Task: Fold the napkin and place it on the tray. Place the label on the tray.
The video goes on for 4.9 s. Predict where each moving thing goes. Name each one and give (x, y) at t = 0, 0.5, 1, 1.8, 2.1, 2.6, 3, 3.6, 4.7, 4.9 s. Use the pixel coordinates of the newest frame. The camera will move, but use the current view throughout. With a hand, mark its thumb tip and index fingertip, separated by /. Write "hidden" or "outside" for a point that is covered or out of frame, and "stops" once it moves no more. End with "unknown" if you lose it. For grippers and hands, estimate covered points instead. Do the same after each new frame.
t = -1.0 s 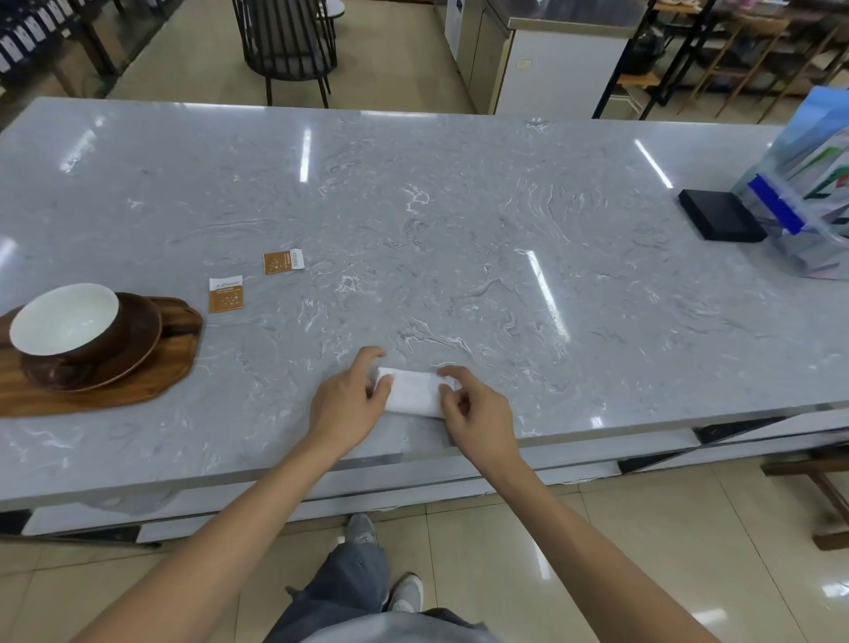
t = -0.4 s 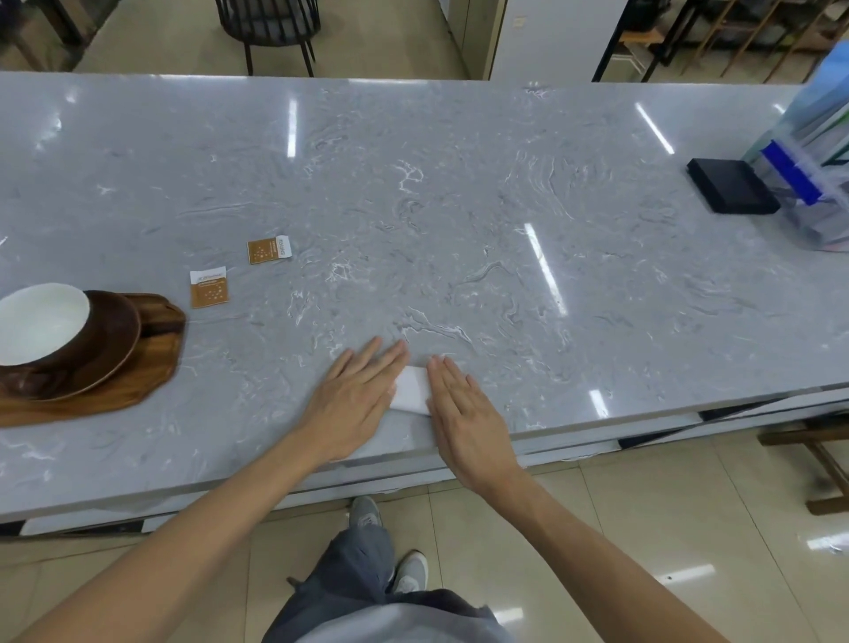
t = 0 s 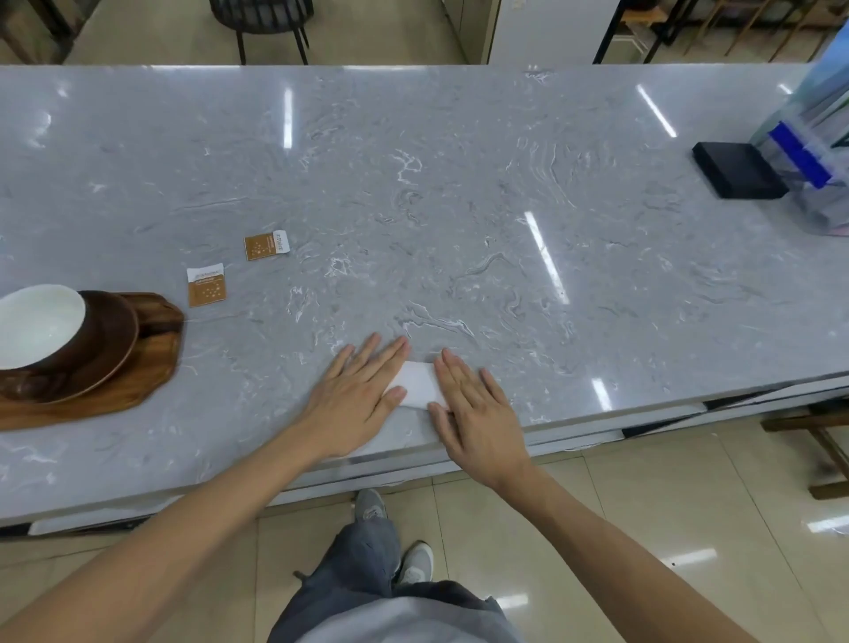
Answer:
white folded napkin: (418, 384) (409, 406) (397, 452) (53, 470) outside outside outside outside outside outside
left hand: (400, 386)/(403, 342) (397, 401)/(372, 404) (390, 445)/(371, 393) (34, 428)/(29, 435) outside outside outside outside/(2, 314) (59, 224)/(81, 212) (126, 242)/(140, 230)
right hand: (435, 403)/(442, 359) (411, 441)/(437, 408) (413, 474)/(420, 451) (119, 465)/(126, 455) outside outside outside outside (176, 262)/(192, 252) (196, 268)/(228, 269)

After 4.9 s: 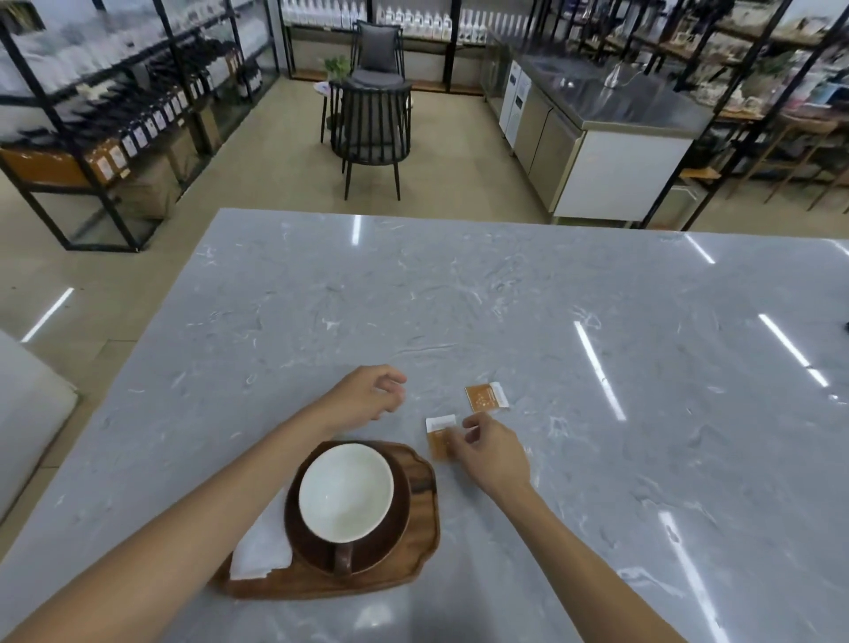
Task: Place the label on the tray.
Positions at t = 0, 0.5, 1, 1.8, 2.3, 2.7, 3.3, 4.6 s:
orange and white label: (440, 436) (436, 432) (436, 401) (419, 392) (439, 426) (461, 463) (451, 502) (425, 508)
orange and white label: (487, 396) (487, 396) (487, 396) (480, 402) (490, 435) (483, 467) (471, 501) (428, 507)
left hand: (400, 399)/(404, 385) (417, 423)/(417, 402) (434, 408)/(437, 394) (420, 396)/(419, 382) (443, 428)/(440, 414) (471, 481)/(465, 455) (458, 526)/(440, 499) (443, 577)/(423, 537)
right hand: (451, 426)/(466, 424) (439, 425)/(440, 432) (452, 393)/(444, 398) (481, 408)/(498, 405) (487, 442)/(494, 419) (484, 479)/(478, 433) (468, 492)/(461, 483) (432, 491)/(436, 478)

